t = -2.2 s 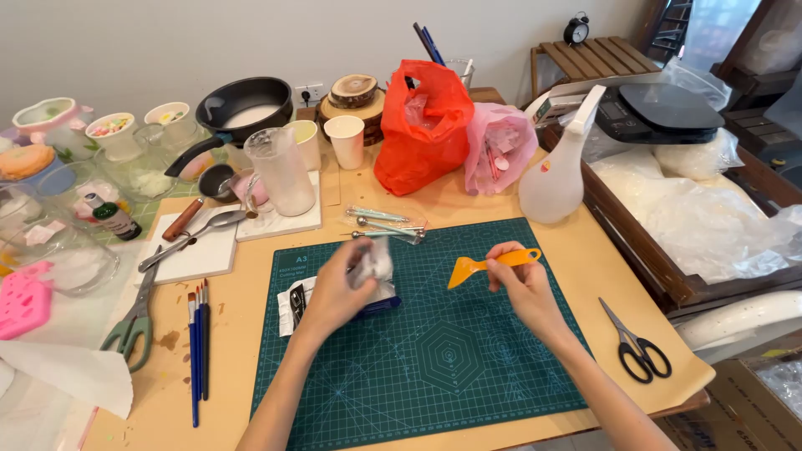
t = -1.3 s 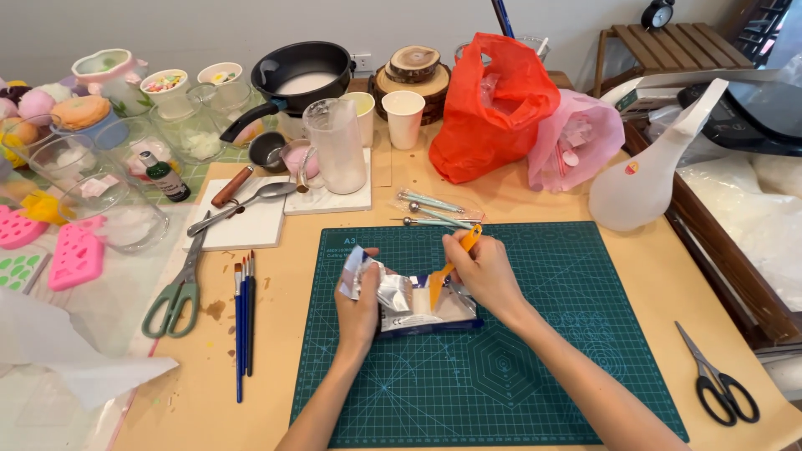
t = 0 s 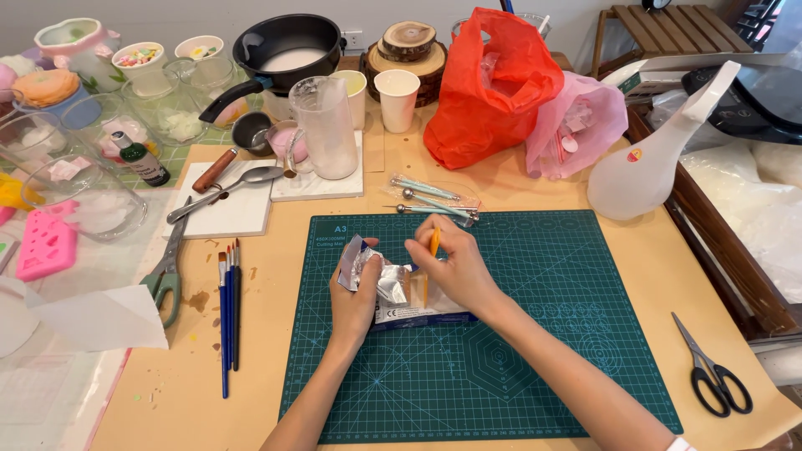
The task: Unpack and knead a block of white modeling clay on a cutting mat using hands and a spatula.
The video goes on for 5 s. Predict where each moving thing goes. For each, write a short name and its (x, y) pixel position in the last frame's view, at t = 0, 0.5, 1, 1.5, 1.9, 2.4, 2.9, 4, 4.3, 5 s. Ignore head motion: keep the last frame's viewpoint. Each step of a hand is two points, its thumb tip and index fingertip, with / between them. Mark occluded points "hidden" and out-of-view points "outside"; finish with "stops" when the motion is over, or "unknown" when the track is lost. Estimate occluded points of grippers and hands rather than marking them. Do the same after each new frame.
orange plastic spatula: (431, 257) (435, 269) (426, 268) (436, 266) (431, 274) (427, 265) (411, 281) (430, 277) (429, 278) (424, 288)
right hand: (409, 245)/(425, 257) (422, 222)/(441, 247) (453, 207)/(446, 239) (458, 208)/(454, 238) (450, 220)/(450, 253) (456, 199)/(448, 243) (413, 212)/(420, 253) (437, 219)/(444, 260) (433, 220)/(440, 260) (420, 217)/(429, 257)

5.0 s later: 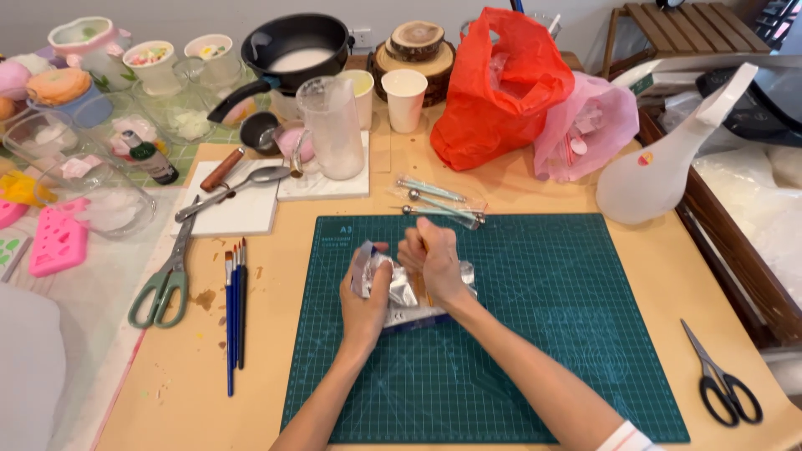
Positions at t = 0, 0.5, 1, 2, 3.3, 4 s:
orange plastic spatula: (424, 288) (430, 270) (452, 244) hidden (536, 280) (537, 299)
white and blue foil clay wrapper: (402, 301) (420, 309) (427, 309) (440, 304) (448, 291) (311, 252)
left hand: (386, 265)/(385, 248) (416, 317)/(413, 277) (408, 367)/(402, 280) (403, 352)/(387, 314) (383, 309)/(389, 289) (316, 298)/(282, 264)
right hand: (421, 217)/(429, 258) (443, 199)/(440, 239) (466, 215)/(457, 252) (533, 203)/(525, 245) (512, 295)/(495, 268) (465, 340)/(472, 283)

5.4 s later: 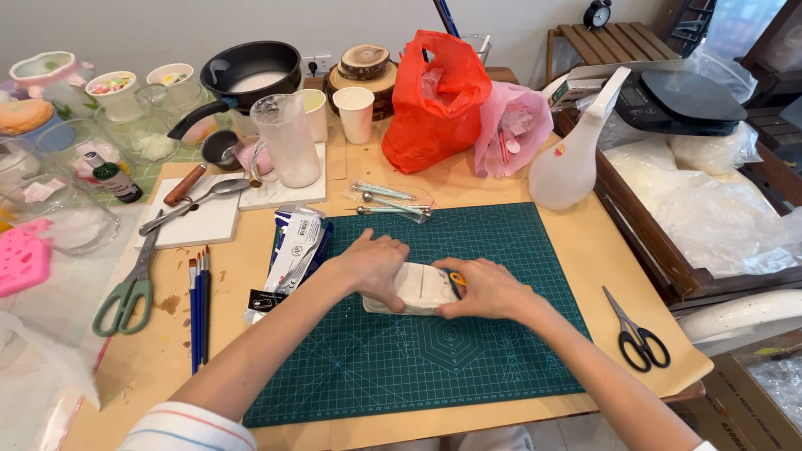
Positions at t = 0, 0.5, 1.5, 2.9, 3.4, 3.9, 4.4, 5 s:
orange plastic spatula: (457, 281) (456, 281) (454, 273) (400, 269) (380, 267) (382, 267) stops
white modeling clay block: (420, 288) (422, 287) (425, 289) (399, 292) stops
left hand: (394, 315)/(395, 263) (404, 320)/(402, 270) (428, 326)/(403, 273) (388, 330)/(365, 251) (386, 326)/(358, 252) stops
right hand: (442, 316)/(438, 265) (439, 314)/(433, 263) (447, 312)/(429, 261) (430, 204)/(423, 235) (392, 209)/(395, 240) (395, 206)/(398, 238) (378, 220)/(386, 250) (397, 220)/(401, 249)

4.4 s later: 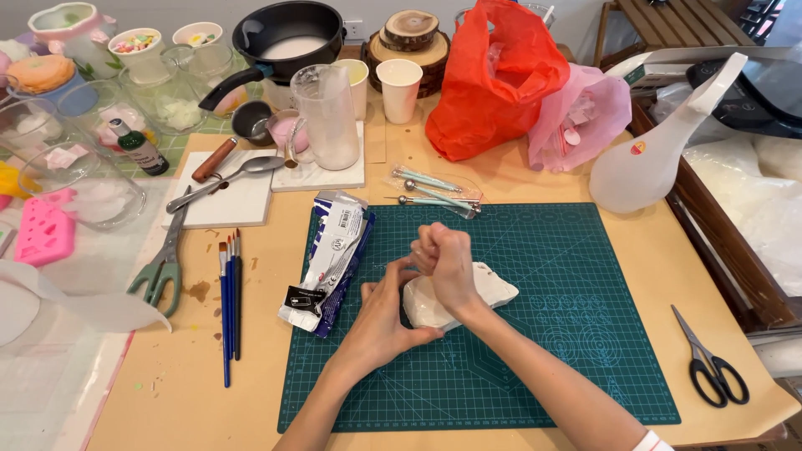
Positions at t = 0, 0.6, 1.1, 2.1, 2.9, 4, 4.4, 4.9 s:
white modeling clay block: (454, 297) (453, 298) (452, 298) (453, 295) (456, 293) (457, 286) (460, 289) (474, 298)
left hand: (439, 340)/(408, 259) (439, 341)/(404, 256) (440, 339)/(419, 273) (436, 340)/(416, 279) (442, 336)/(422, 281) (450, 329)/(426, 286) (452, 333)/(427, 291) (450, 336)/(451, 296)
right hand: (437, 225)/(443, 258) (459, 225)/(460, 258) (453, 231)/(457, 261) (425, 228)/(433, 257) (421, 225)/(431, 254) (413, 199)/(416, 227) (417, 198)/(419, 225) (439, 202)/(440, 232)

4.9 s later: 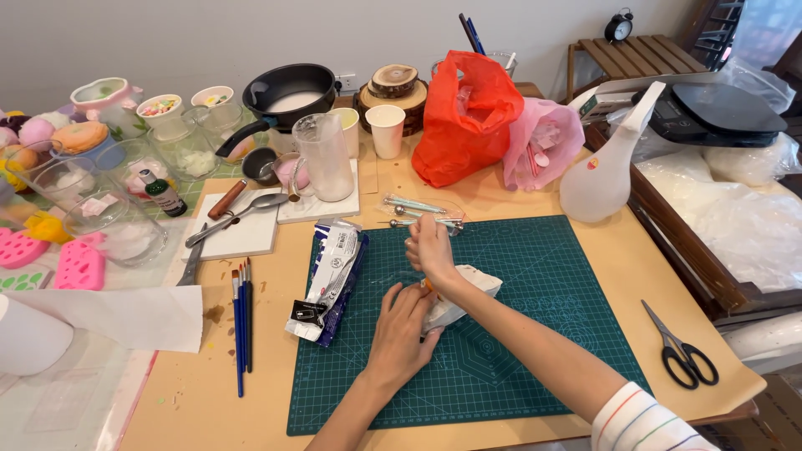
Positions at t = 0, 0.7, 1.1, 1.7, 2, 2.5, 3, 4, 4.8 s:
orange plastic spatula: (426, 283) (433, 273) (436, 267) (455, 285) (456, 301) (455, 305) (457, 308) (453, 298) (460, 300)
white modeling clay block: (456, 294) (454, 295) (453, 296) (451, 299) (451, 304) (449, 301) (449, 293) (452, 299) (484, 293)
left hand: (438, 331)/(435, 293) (443, 330)/(445, 299) (443, 329)/(445, 301) (444, 327)/(422, 283) (448, 331)/(422, 284) (449, 331)/(420, 285) (448, 331)/(419, 285) (441, 321)/(424, 280) (406, 329)/(417, 285)
right hand: (422, 215)/(424, 241) (422, 204)/(420, 225) (422, 208)/(425, 221) (468, 227)/(472, 260) (477, 250)/(480, 281) (462, 263)/(469, 291) (462, 274)/(471, 298) (439, 232)/(450, 255) (464, 235)/(474, 259)

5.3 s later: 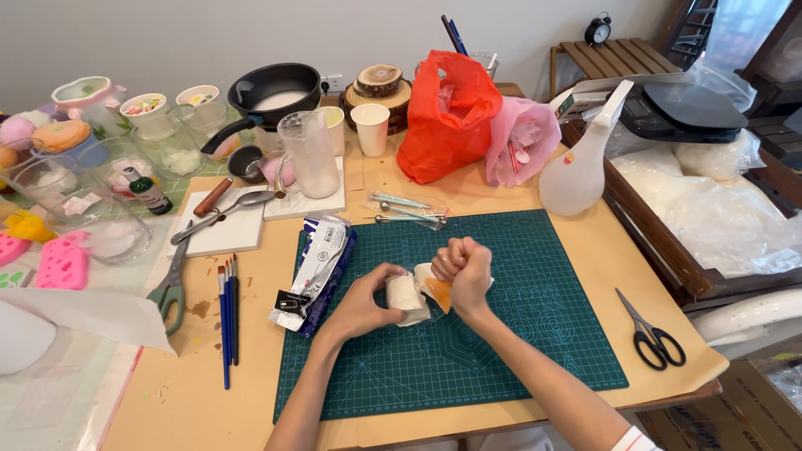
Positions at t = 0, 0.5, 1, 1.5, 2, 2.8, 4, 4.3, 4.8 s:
orange plastic spatula: (440, 287) (429, 274) (413, 272) hidden hidden (574, 277) (457, 264) (433, 259) (419, 258)
small white clay chunk: (406, 298) (406, 297) (405, 300) (392, 321) (392, 305) (429, 267) (510, 256) stops
clear plastic film: (424, 307) (424, 307) (424, 307) (424, 307) (424, 307) (424, 307) (407, 300) (400, 300) (390, 301)
left hand: (403, 317)/(407, 276) (412, 316)/(406, 274) (405, 319)/(403, 276) (395, 340)/(392, 287) (407, 336)/(388, 268) (438, 291)/(431, 255) (406, 268)/(405, 261) stops
right hand: (466, 236)/(465, 265) (454, 230)/(452, 257) (425, 238)/(428, 265) (406, 234)/(414, 260) (488, 184)/(498, 195) (601, 231)/(585, 250) (477, 202)/(477, 236) (441, 199)/(444, 233) (422, 196)/(424, 228)

